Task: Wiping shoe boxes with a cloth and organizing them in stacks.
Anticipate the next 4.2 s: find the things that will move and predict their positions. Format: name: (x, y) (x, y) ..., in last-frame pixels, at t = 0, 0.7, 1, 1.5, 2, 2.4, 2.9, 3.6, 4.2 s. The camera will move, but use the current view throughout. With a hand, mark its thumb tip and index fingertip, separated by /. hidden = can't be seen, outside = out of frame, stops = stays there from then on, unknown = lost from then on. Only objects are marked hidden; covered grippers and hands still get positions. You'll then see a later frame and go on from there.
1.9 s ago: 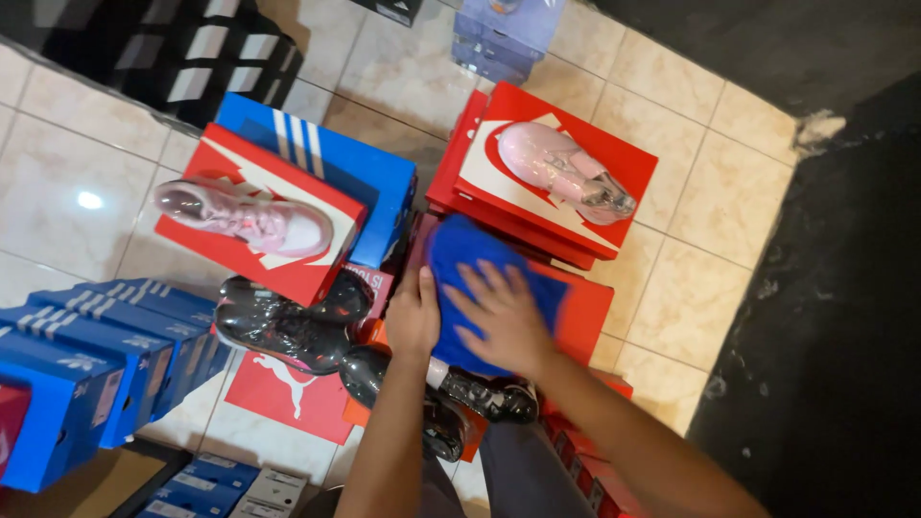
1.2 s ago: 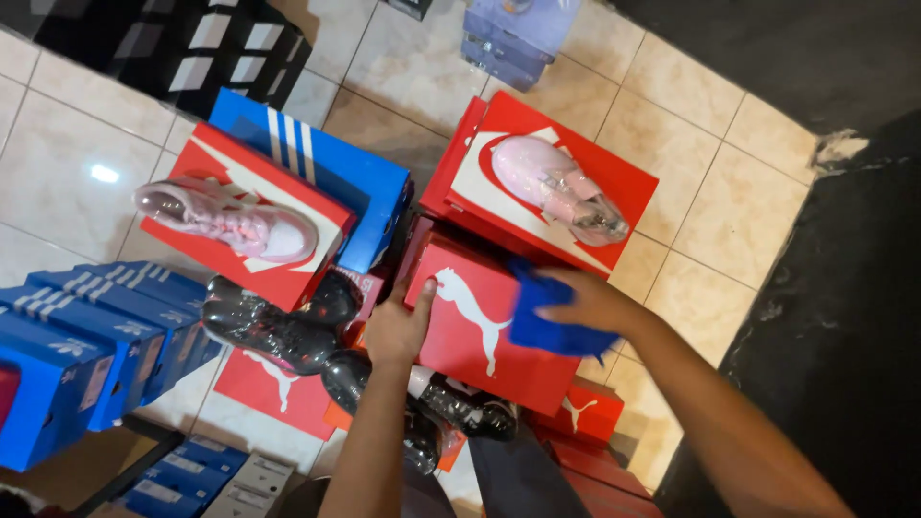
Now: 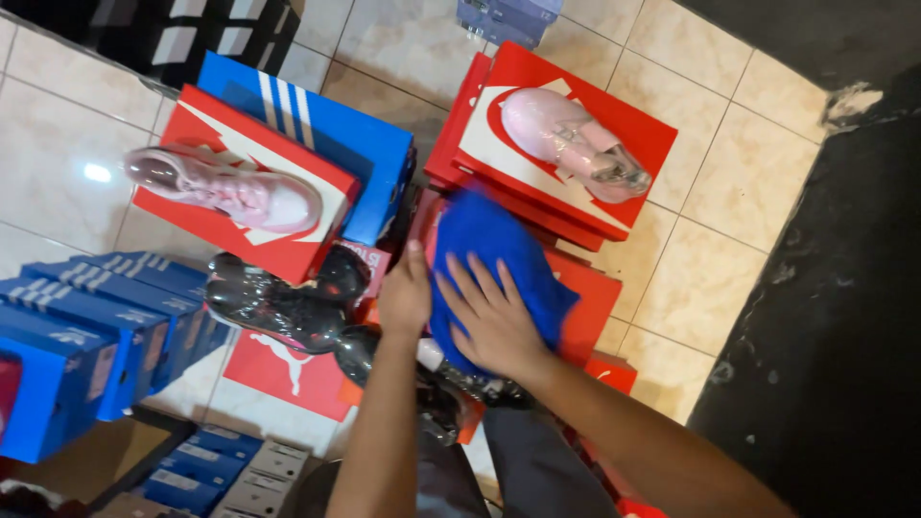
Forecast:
blue cloth: (497, 276) (566, 297) (520, 280) (582, 307) (588, 298) (589, 425) (495, 346) (468, 339) (398, 286)
red Puma shoe box with white logo: (515, 299) (508, 289) (512, 290) (505, 295) (504, 291) (516, 292) (505, 294) (505, 282) (513, 280)
left hand: (413, 242)/(418, 259) (422, 243)/(419, 250) (438, 244)/(420, 253) (448, 252)/(418, 262) (450, 249)/(421, 260) (448, 249)/(413, 250) (503, 378)/(473, 335) (458, 336)/(440, 330) (427, 283)/(408, 263)
right hand: (451, 321)/(438, 278) (522, 358)/(512, 321) (478, 302)/(475, 258) (592, 302)/(615, 284) (598, 291)/(607, 279) (591, 403)/(600, 378) (539, 362)/(494, 314) (514, 272)/(544, 228) (518, 273)/(543, 228)

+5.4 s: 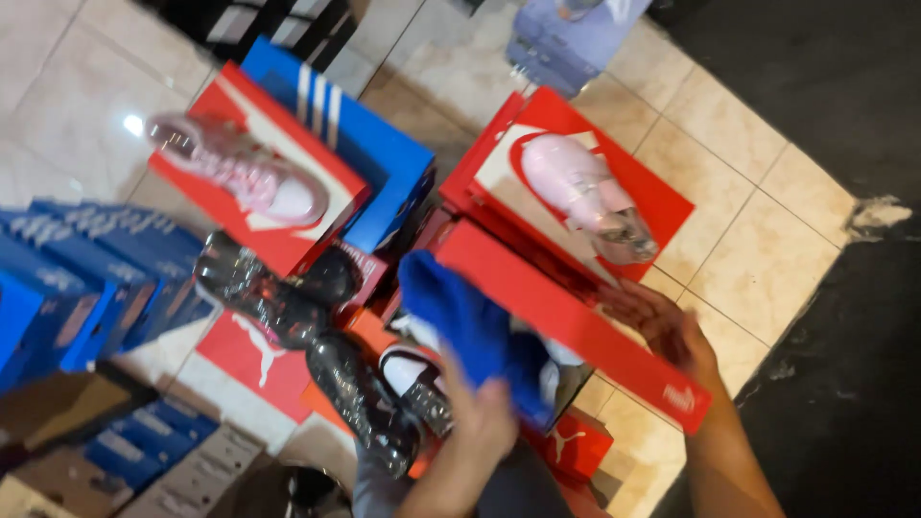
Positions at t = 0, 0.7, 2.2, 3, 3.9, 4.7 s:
blue cloth: (472, 331) (556, 215) (547, 198) (650, 274) (376, 420) (470, 383)
red Puma shoe box with white logo: (540, 338) (528, 295) (518, 306) (514, 295) (492, 340) (530, 331)
left hand: (492, 375)/(458, 328) (607, 273)/(613, 240) (606, 243)/(613, 213) (656, 317)/(690, 299) (401, 381)/(390, 353) (451, 348)/(461, 312)
right hand: (693, 313)/(620, 284) (629, 352)/(634, 307) (635, 365)/(634, 327) (659, 361)/(665, 312) (564, 365)/(592, 328) (640, 408)/(643, 393)

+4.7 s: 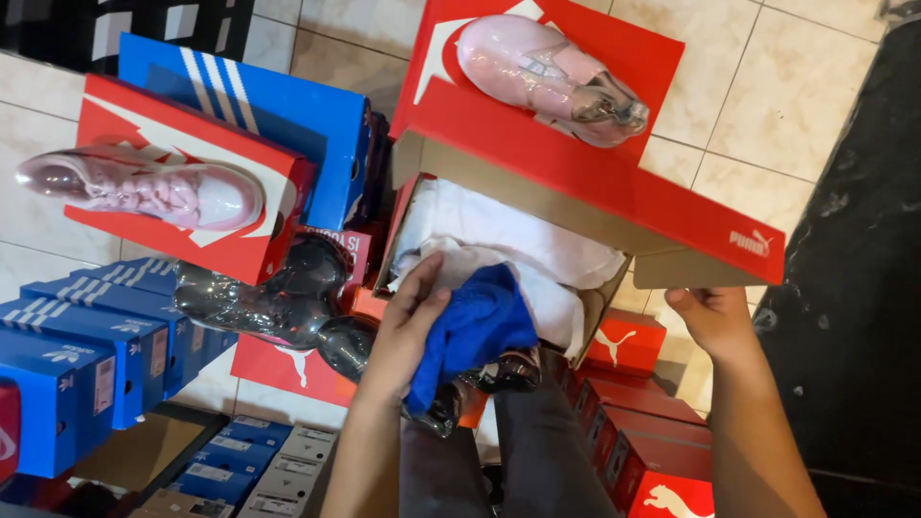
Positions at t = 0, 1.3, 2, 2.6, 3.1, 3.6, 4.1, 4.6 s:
blue cloth: (475, 328) (480, 409) (606, 388) (550, 395) (680, 345) (513, 423) (374, 434) (360, 382)
red Puma shoe box with white logo: (532, 252) (579, 318) (663, 355) (608, 348) (633, 357) stops
red Puma shoe box with white logo: (292, 366) (292, 366) (292, 366) (292, 366) (292, 366) (292, 366) (282, 363) (323, 339)
left hand: (441, 299)/(443, 258) (486, 375)/(475, 350) (623, 348)/(596, 348) (560, 359)/(549, 363) (674, 326)/(671, 326) (484, 414)/(492, 390) (251, 385)/(227, 377) (276, 341)/(256, 335)
right hand: (673, 295)/(672, 278) (705, 315)/(705, 297) (719, 360)/(726, 349) (666, 349)/(675, 342) (730, 348)/(719, 328) (528, 435)/(530, 396) (374, 428)/(381, 411) (343, 353)/(369, 360)

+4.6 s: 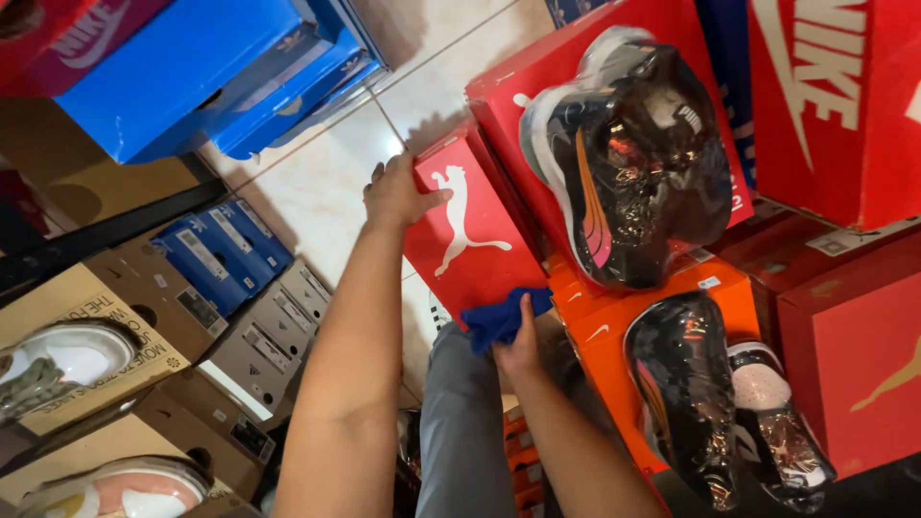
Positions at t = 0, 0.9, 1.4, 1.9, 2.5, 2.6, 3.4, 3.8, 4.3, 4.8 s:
blue cloth: (501, 317) outside outside outside outside outside outside outside outside outside
red Puma shoe box with white logo: (468, 227) (687, 503) outside outside outside outside outside (913, 415) outside outside
left hand: (449, 197)/(415, 163) outside outside outside outside outside outside outside/(893, 291) outside/(899, 296) outside
right hand: (527, 281)/(512, 295) outside outside outside outside outside outside outside outside outside

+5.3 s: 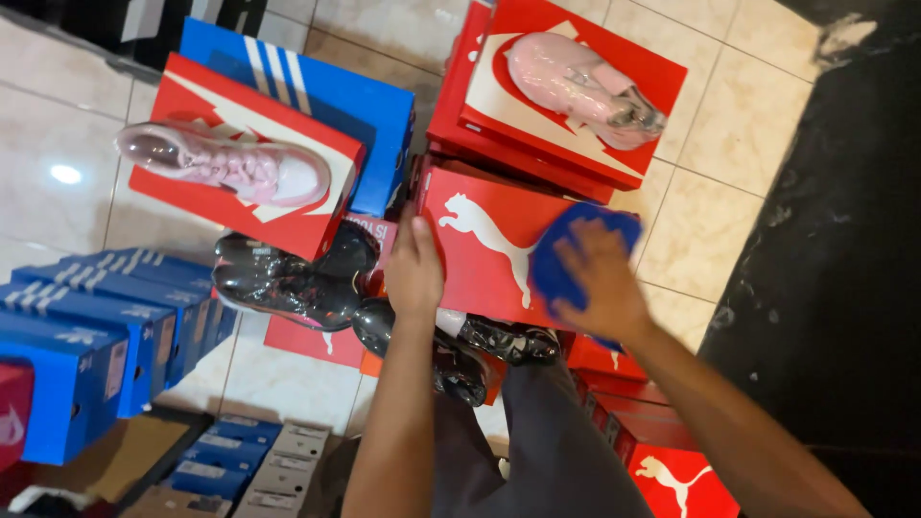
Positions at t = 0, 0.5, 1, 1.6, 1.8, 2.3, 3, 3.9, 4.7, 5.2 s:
blue cloth: (578, 262) (571, 272) (603, 290) (587, 348) (548, 323) (501, 302) (464, 342) (426, 244) (419, 229) (430, 341)
red Puma shoe box with white logo: (515, 252) (519, 251) (514, 254) (515, 251) (518, 249) (520, 248) (528, 245) (532, 235) (528, 242) (527, 246)
left hand: (417, 221)/(412, 204) (430, 216)/(417, 218) (459, 215)/(413, 228) (456, 212)/(414, 224) (456, 213)/(416, 222) (459, 213)/(418, 221) (453, 216)/(416, 217) (435, 224)/(423, 230) (425, 208)/(427, 224) (399, 344)/(427, 325)
right hand: (550, 300)/(552, 237) (529, 310)/(553, 251) (589, 273)/(609, 256) (604, 320)/(594, 324) (586, 313)/(564, 309) (539, 287)/(519, 292) (473, 337)/(446, 336) (536, 244)/(549, 192) (538, 243)/(556, 190) (598, 226)/(581, 181)

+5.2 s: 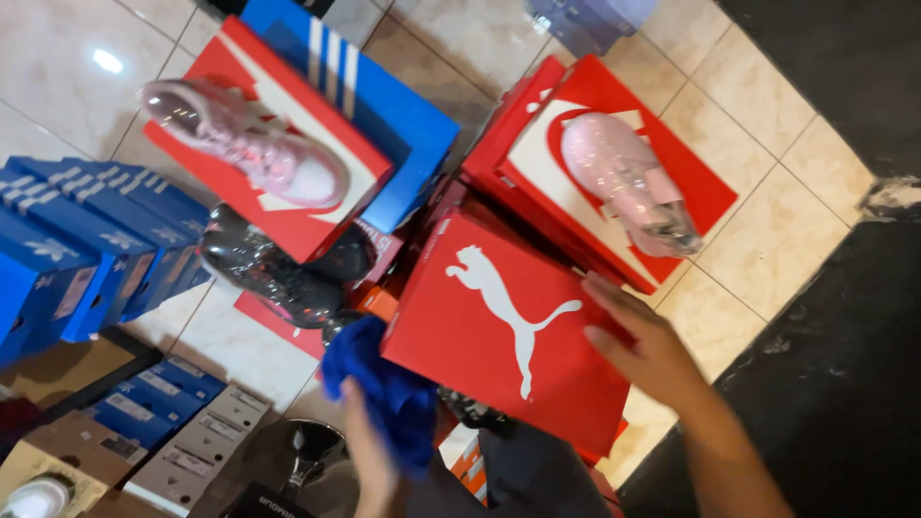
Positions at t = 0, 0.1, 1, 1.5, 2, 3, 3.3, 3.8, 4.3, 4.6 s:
blue cloth: (381, 388) (385, 404) (572, 192) (608, 204) (596, 195) (650, 257) (528, 178) (365, 358) (435, 358) (640, 515)
red Puma shoe box with white logo: (511, 328) (524, 329) (537, 268) (532, 272) (533, 270) (534, 260) (557, 266) (509, 319) (543, 342) (727, 483)
left hand: (348, 383)/(386, 369) (351, 412)/(376, 364) (600, 250)/(595, 222) (617, 256)/(641, 217) (620, 251)/(630, 214) (642, 289)/(648, 266) (541, 231)/(561, 205) (369, 349)/(344, 281) (452, 362)/(442, 336) outside/(633, 436)
right hand: (587, 335)/(586, 283) (629, 327)/(614, 280) (689, 319)/(657, 280) (684, 313)/(660, 285) (687, 311)/(661, 281) (695, 311)/(673, 286) (702, 336)/(693, 317) (574, 373)/(628, 346) (603, 393)/(620, 367) outside/(793, 506)

